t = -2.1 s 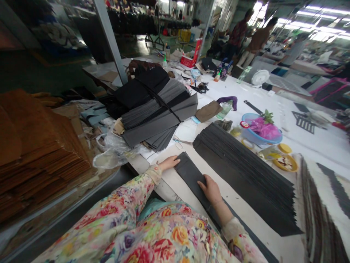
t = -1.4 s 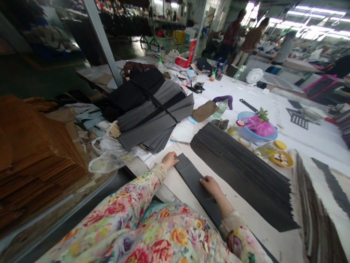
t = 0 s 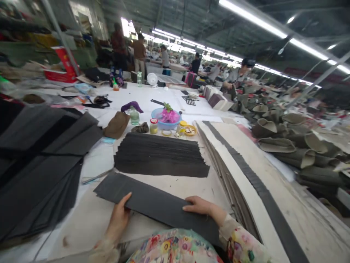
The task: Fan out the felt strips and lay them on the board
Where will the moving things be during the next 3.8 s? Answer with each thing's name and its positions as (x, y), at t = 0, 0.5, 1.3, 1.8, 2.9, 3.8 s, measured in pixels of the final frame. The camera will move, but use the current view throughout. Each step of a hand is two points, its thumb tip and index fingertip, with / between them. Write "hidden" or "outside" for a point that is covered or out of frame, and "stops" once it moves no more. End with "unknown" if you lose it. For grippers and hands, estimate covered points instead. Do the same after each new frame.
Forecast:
small stack of dark grey felt strips: (161, 207) (259, 161) (259, 127) (239, 136) (228, 136) (228, 136)
right hand: (184, 210)/(185, 209) (261, 170)/(248, 169) (249, 137)/(245, 138) (232, 141)/(230, 144) unknown

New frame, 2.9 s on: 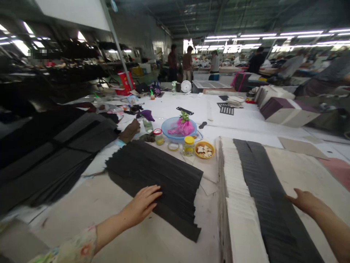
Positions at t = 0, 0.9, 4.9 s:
fanned bunch of dark grey felt strips: (150, 196) (150, 196) (75, 209)
left hand: (155, 204)/(163, 195) (117, 235)/(127, 222) (34, 212)/(52, 193)

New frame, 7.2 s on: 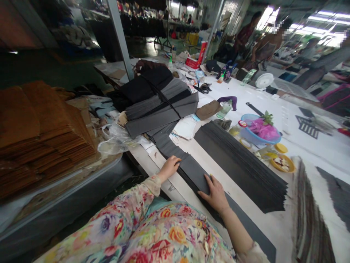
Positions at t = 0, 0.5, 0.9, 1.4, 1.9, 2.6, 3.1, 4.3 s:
fanned bunch of dark grey felt strips: (202, 182) (202, 182) (202, 182) (202, 181) (201, 181) (197, 178) stops
left hand: (178, 164)/(182, 160) (181, 158)/(182, 157) (184, 160)/(182, 161) (182, 160)/(181, 157) (180, 158)/(179, 158) (176, 157)/(176, 154) (175, 155)/(175, 155) (176, 153)/(175, 153)

